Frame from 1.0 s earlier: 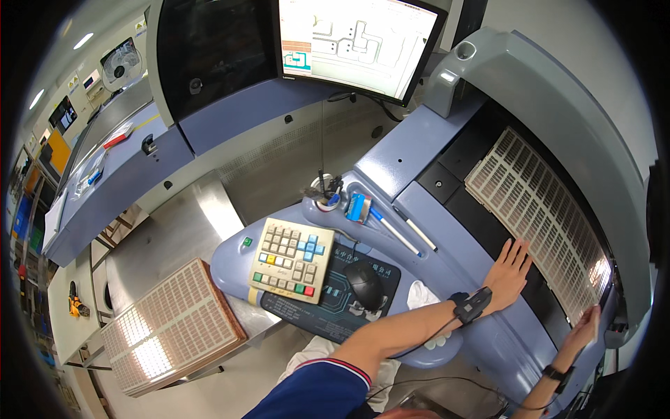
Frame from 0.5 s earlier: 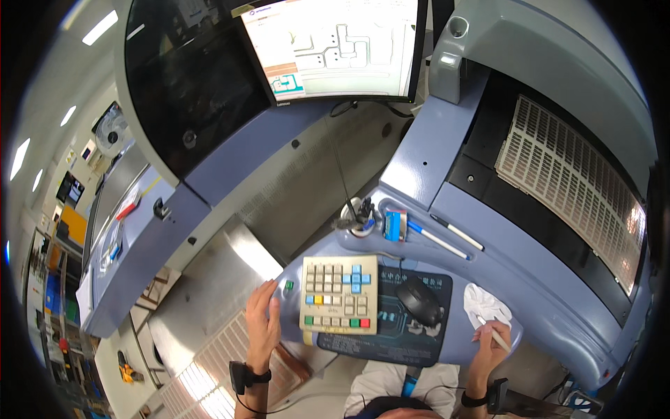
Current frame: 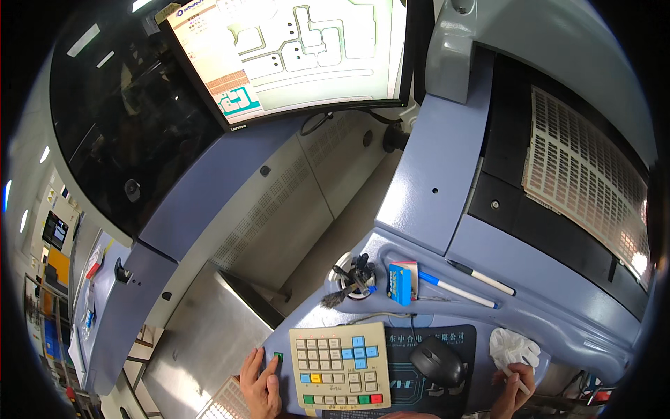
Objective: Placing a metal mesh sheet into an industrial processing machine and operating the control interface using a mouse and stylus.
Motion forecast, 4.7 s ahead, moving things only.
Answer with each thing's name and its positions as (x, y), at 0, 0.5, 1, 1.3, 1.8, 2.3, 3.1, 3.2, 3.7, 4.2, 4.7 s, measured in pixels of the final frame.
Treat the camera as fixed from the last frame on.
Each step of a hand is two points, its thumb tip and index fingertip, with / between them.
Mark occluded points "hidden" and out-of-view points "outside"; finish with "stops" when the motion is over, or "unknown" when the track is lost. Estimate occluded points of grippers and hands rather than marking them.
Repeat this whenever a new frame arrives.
copper mesh sheet: (588, 176) (588, 176) (588, 176) (588, 176) (603, 183) (632, 286) hidden hidden outside outside outside
white stylus: (516, 380) (506, 373) (483, 361) stops
left hand: (275, 373)/(275, 361) (276, 375)/(277, 359) (272, 368)/(276, 355) (275, 364)/(276, 351) (277, 389)/(266, 374) outside unknown
right hand: (515, 373)/(508, 364) (520, 376)/(506, 364) (496, 360)/(496, 355) (505, 359)/(509, 348) (613, 227)/(595, 222) (613, 344)/(612, 333) unknown

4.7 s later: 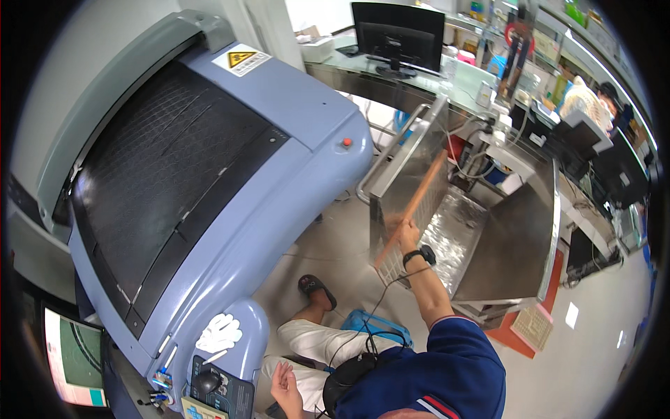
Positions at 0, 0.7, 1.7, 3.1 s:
copper mesh sheet: hidden outside outside (153, 204)
left hand: (291, 374)/(282, 364) outside outside outside
right hand: (405, 217)/(405, 221) (330, 287)/(323, 271) outside (175, 255)/(169, 228)

